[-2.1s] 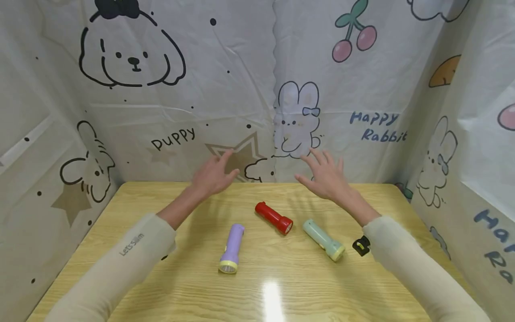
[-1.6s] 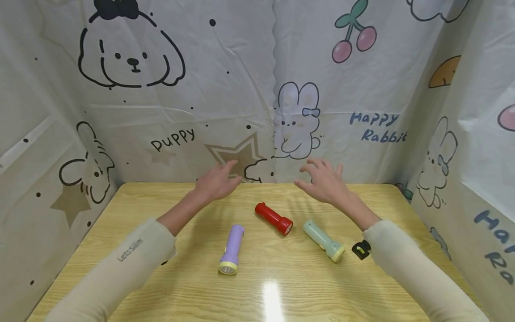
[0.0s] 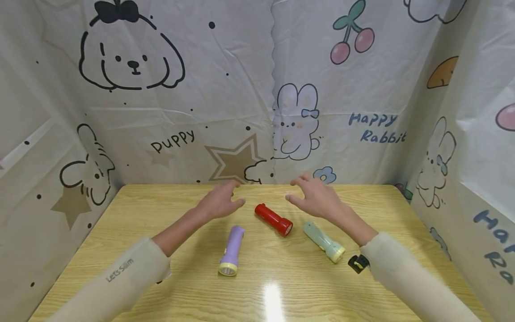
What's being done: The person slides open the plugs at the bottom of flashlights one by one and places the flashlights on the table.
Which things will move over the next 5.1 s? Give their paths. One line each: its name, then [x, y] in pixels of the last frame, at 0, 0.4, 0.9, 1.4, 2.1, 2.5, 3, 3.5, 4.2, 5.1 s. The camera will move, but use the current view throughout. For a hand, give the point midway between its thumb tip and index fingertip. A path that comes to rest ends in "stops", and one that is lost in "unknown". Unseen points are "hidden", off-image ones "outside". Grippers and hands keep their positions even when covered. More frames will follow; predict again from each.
left hand: [237, 192] [237, 194] [236, 198] [235, 201] [233, 207] [232, 209] [231, 210] [230, 212] stops
right hand: [282, 190] [282, 194] [281, 198] [276, 203] [271, 209] [271, 212] [268, 214] [267, 217] [262, 224] [254, 227]

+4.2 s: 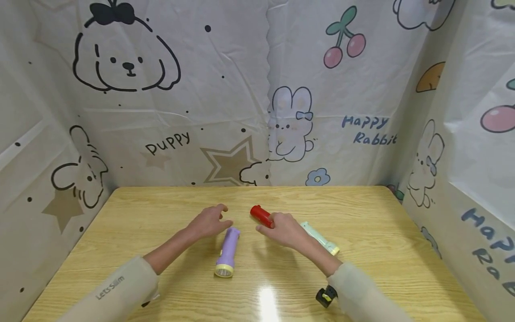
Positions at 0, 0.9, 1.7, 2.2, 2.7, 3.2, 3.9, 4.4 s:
right hand: [258, 226] [249, 229] [244, 231] [241, 234] [238, 235] [234, 238] [230, 244] [229, 246]

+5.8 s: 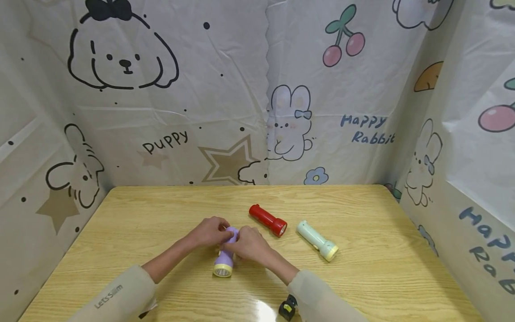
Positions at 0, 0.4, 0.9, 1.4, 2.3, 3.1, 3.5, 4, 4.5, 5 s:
purple flashlight: [227, 252] [227, 252] [227, 252] [227, 250] [230, 243] [235, 232] [236, 224] [240, 216] [241, 213] [244, 209]
left hand: [227, 229] [227, 229] [227, 229] [226, 229] [227, 220] [230, 207] [231, 200] [233, 196] [234, 193] [235, 191]
right hand: [225, 246] [224, 246] [224, 246] [223, 244] [226, 234] [230, 221] [231, 212] [234, 205] [237, 202] [238, 201]

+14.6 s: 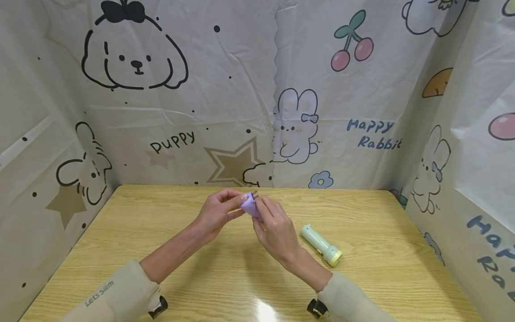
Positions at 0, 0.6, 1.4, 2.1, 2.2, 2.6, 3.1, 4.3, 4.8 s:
purple flashlight: [254, 209] [253, 210] [252, 210] [252, 210] [252, 210] [251, 211] [251, 214] [248, 225] [248, 234]
left hand: [241, 196] [239, 197] [240, 197] [238, 197] [238, 197] [235, 199] [235, 202] [235, 210] [234, 216]
right hand: [250, 207] [248, 208] [248, 208] [246, 207] [246, 207] [245, 209] [245, 210] [241, 217] [239, 225]

